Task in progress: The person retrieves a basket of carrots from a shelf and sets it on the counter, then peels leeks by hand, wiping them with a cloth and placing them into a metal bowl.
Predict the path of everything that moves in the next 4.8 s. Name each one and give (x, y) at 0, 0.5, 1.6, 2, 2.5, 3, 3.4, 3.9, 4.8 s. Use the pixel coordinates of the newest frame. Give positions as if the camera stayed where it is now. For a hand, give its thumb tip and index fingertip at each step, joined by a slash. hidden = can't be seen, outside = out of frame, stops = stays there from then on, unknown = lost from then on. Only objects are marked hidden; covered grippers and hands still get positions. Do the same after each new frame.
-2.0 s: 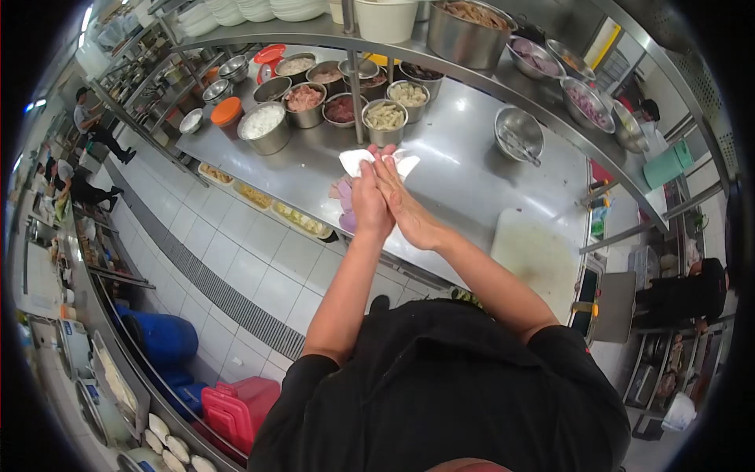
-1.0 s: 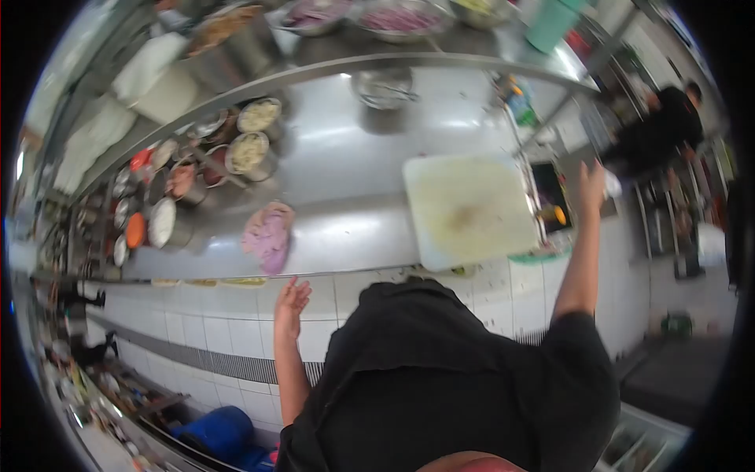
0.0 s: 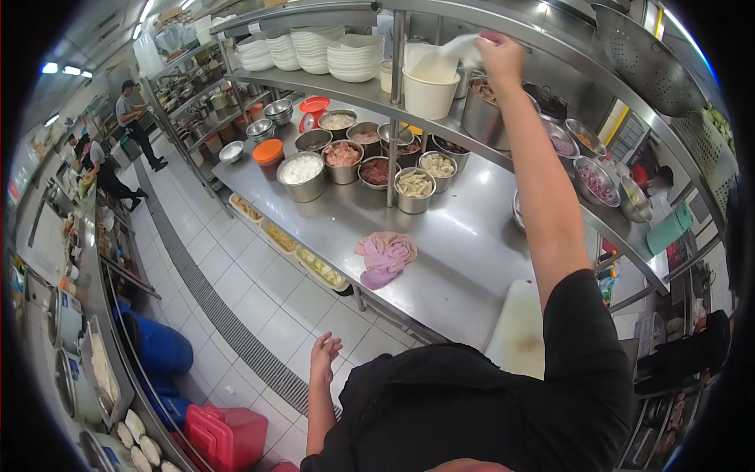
white paper towel: (454, 50) (399, 294) (614, 364) (621, 394) (587, 414) (483, 423) (543, 402) (528, 334) hidden
left hand: (330, 339)/(331, 334) (374, 302)/(396, 288) (389, 323)/(395, 304) (396, 334)/(402, 308) (391, 337)/(395, 311) (386, 342)/(390, 317) (403, 336)/(408, 316) (512, 328)/(516, 320) (453, 421)/(454, 424)
right hand: (473, 41)/(479, 37) (399, 311)/(400, 291) (596, 316)/(532, 357) (617, 377)/(551, 416) (582, 430)/(513, 460) (584, 460)/(574, 445) (576, 414)/(581, 412) (528, 339)/(534, 328) outside

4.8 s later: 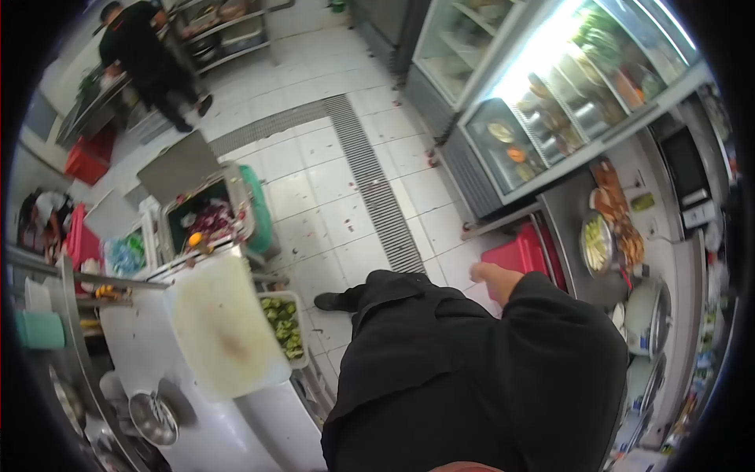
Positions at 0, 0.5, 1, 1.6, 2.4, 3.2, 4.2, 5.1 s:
white paper towel: hidden hidden hidden hidden (327, 120) (303, 48) (259, 24) hidden
left hand: (359, 346)/(358, 331) (372, 311)/(368, 302) (384, 248)/(376, 247) (349, 194)/(348, 200) (328, 118)/(329, 119) (309, 44)/(305, 50) (262, 21)/(260, 25) outside
right hand: (476, 279)/(476, 277) (471, 280)/(467, 275) (497, 231)/(493, 231) (472, 175)/(475, 179) (443, 143)/(442, 147) (367, 46)/(367, 48) outside outside

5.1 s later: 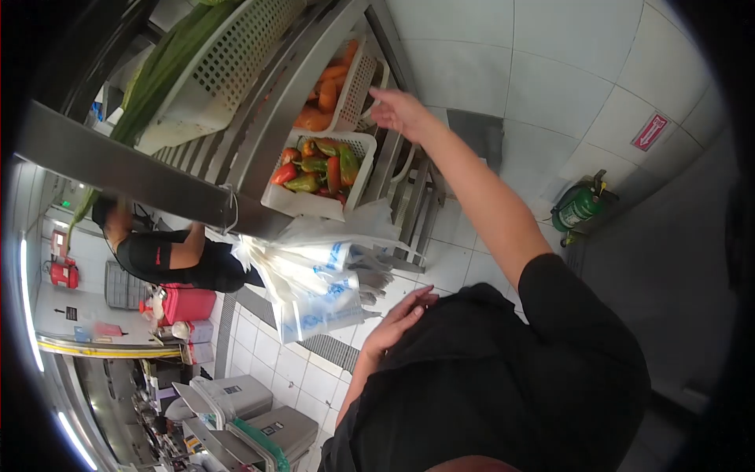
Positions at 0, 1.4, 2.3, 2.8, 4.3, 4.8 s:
white basket of carrots: (334, 90) (357, 104) (443, 135) (486, 197) outside outside
left hand: (422, 308)/(432, 288) (337, 190)/(350, 181) (427, 164)/(405, 167) (472, 253)/(445, 235) outside outside
right hand: (371, 91)/(371, 98) (385, 84)/(377, 85) (526, 116)/(493, 108) (560, 174)/(535, 172) outside outside

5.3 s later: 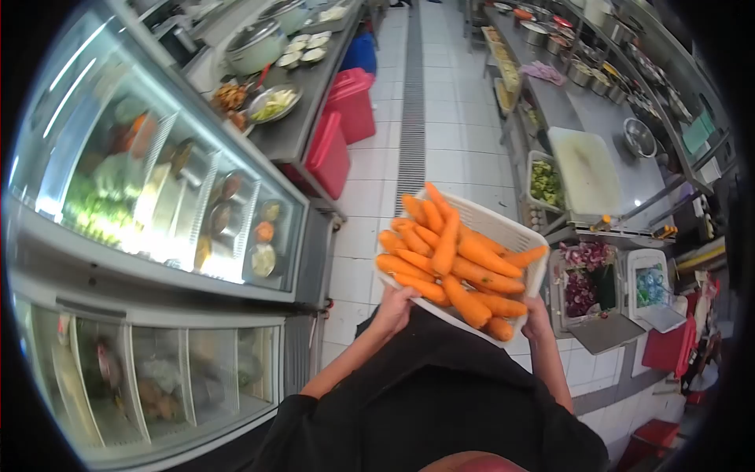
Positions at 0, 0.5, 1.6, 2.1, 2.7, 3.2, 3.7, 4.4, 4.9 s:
white basket of carrots: (460, 264) (471, 150) (549, 77) (544, 55) stops
metal bowl of leeks: (274, 104) (274, 104) (274, 104) (274, 104) (274, 104) (278, 104) (279, 102) (312, 92) (516, 77)
left hand: (418, 294)/(412, 265) (434, 148)/(432, 136) (526, 54)/(526, 56) (438, 103)/(430, 105) (341, 106)/(333, 104) (295, 112)/(294, 121) (286, 107)/(290, 114) (320, 103)/(314, 107) (490, 83)/(489, 80)
right hand: (518, 302)/(511, 279) (512, 168)/(510, 156) (557, 89)/(557, 93) (550, 59)/(551, 67) outside outside outside (439, 57)/(435, 52) (534, 93)/(537, 93)

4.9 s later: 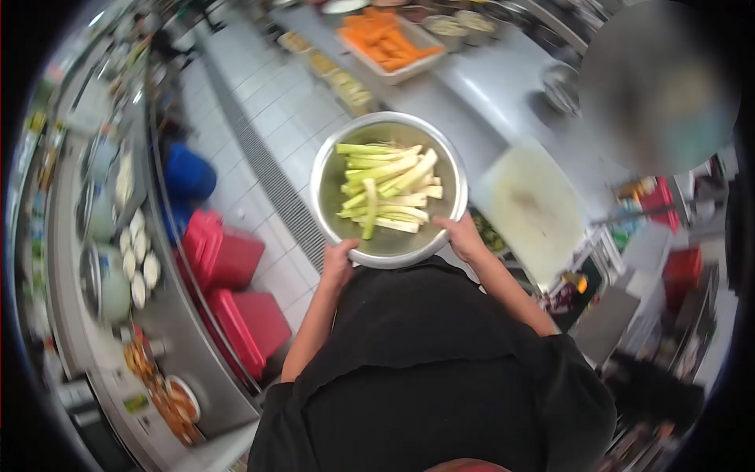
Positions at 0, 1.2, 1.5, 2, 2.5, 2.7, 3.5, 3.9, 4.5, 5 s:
metal bowl of leeks: (388, 189) (538, 196) (539, 200) (550, 215) (550, 215) (550, 215) (550, 215) (550, 215) (544, 214) (548, 206)
orange-handled knife: (577, 281) (577, 281) (600, 263) (620, 228) (620, 228) (620, 228) (620, 228) (620, 228) hidden hidden
pair of leek stalks: hidden hidden hidden (565, 217) (564, 218) (560, 223) (558, 210) (554, 201) (516, 151) (442, 114)
left hand: (356, 242)/(350, 222) (506, 187)/(524, 165) (512, 179)/(530, 164) (526, 205)/(545, 191) (563, 220)/(565, 215) (558, 221)/(560, 216) (565, 194)/(559, 201) (559, 184)/(555, 192) (508, 157)/(502, 156) (446, 127)/(444, 131)
right hand: (435, 215)/(436, 196) (569, 275)/(578, 294) (597, 257)/(599, 258) (558, 234)/(565, 228) (567, 227)/(566, 226) (576, 232)/(571, 231) (562, 221)/(560, 224) (551, 211)/(554, 209) (573, 239)/(587, 231) (564, 238)/(576, 242)

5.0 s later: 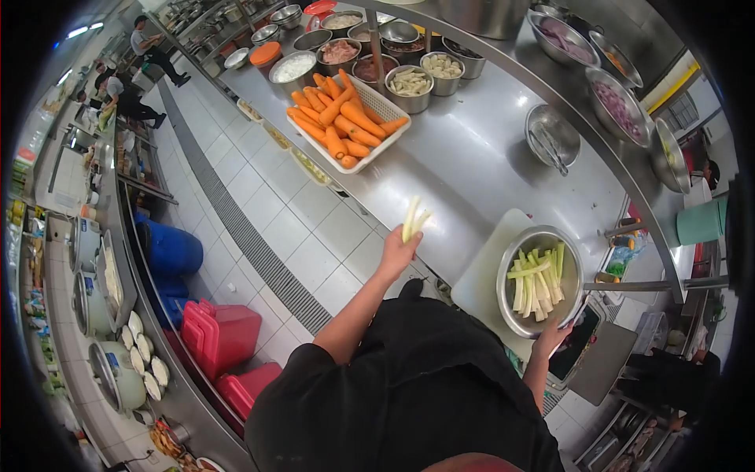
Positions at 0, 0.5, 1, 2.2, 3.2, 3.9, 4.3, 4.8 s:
white basket of carrots: (347, 120) (346, 120) (365, 151) (377, 151) stops
purple cloth: hidden hidden (306, 107) (485, 230) (553, 248) (594, 237) stops
pair of leek stalks: (413, 219) (311, 147) (321, 186) (510, 197) (561, 295) (469, 223) (470, 232) (470, 232)
single leek stalk: (528, 271) (528, 271) (528, 271) (528, 271) (528, 271) (528, 271) (552, 268) (560, 290)
left hand: (420, 237)/(418, 240) (329, 152)/(326, 152) (330, 192)/(329, 195) (509, 227)/(518, 216) (553, 309)/(553, 296) (458, 232)/(465, 210) (533, 277)/(537, 261) (549, 313)/(558, 300)
right hand: (557, 318)/(571, 317) (542, 325)/(545, 323) (536, 331)/(537, 332) (511, 231)/(478, 215) (570, 270)/(582, 254) (582, 247)/(593, 232) (551, 287)/(552, 287) (557, 307)/(553, 309)

